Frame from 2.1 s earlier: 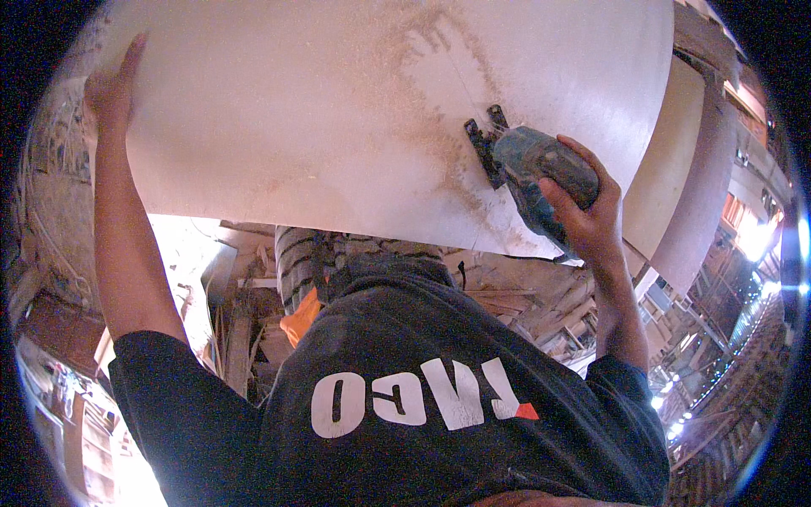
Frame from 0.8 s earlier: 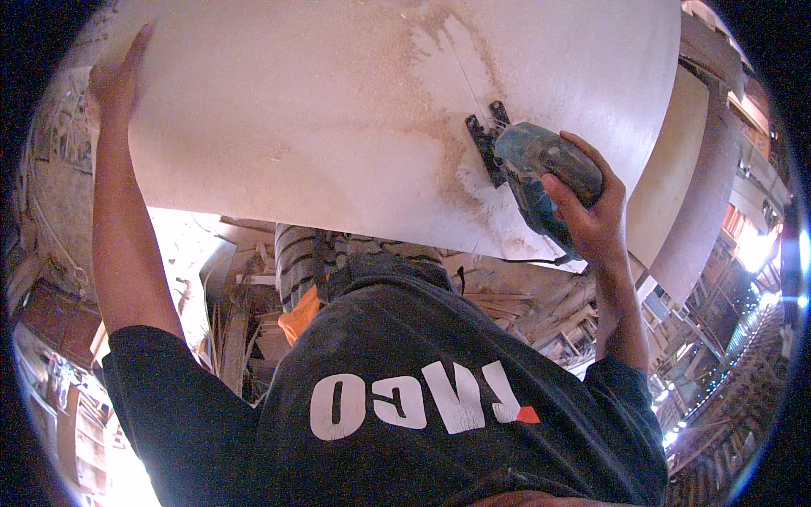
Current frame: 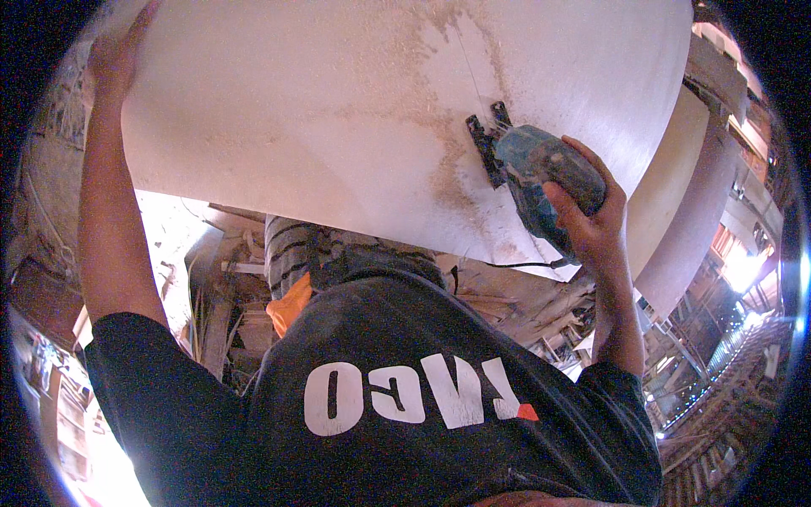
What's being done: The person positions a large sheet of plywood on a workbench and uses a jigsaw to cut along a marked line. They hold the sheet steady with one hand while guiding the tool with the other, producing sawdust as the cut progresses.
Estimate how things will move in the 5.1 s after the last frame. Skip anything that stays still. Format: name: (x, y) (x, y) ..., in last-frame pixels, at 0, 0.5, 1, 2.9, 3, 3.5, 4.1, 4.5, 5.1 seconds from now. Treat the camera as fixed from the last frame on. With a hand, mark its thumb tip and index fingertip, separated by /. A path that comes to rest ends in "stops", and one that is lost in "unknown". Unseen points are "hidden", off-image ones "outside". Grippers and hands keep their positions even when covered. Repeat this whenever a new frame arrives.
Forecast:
teal corded jigsaw: (541, 176) (538, 179) (538, 174) (539, 165) (539, 165) (540, 154) (540, 151) (542, 147) (540, 142)
right hand: (546, 184)/(561, 146) (542, 190)/(559, 148) (542, 185)/(560, 144) (547, 167)/(565, 131) (547, 167)/(564, 130) (547, 153)/(565, 118) (549, 147)/(569, 111) (550, 141)/(570, 106) (553, 134)/(569, 103)

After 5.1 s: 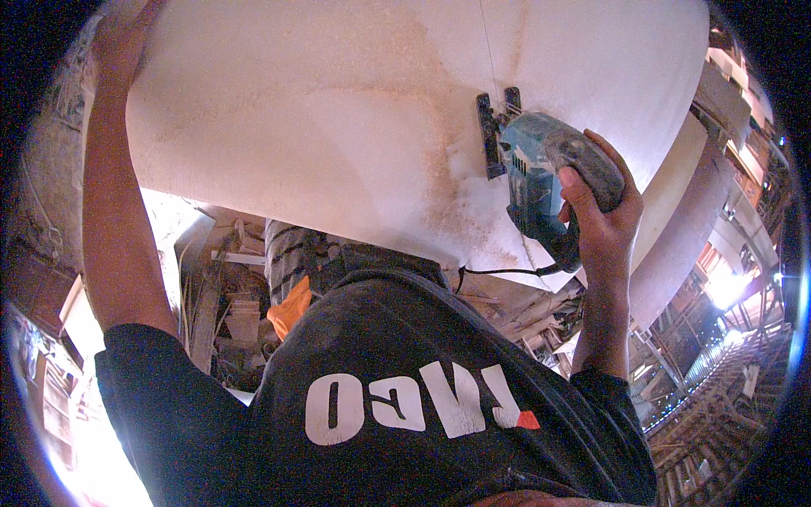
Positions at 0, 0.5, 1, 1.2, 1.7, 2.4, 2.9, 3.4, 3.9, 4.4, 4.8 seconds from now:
teal corded jigsaw: (550, 172) (547, 167) (549, 165) (549, 163) (553, 160) (554, 155) (556, 153) stops
right hand: (564, 168)/(582, 136) (561, 163)/(582, 131) (565, 162)/(586, 130) (566, 161)/(586, 129) (572, 159)/(591, 126) (569, 156)/(591, 122) (576, 151)/(594, 120) (575, 153)/(595, 122) (577, 151)/(596, 122) stops

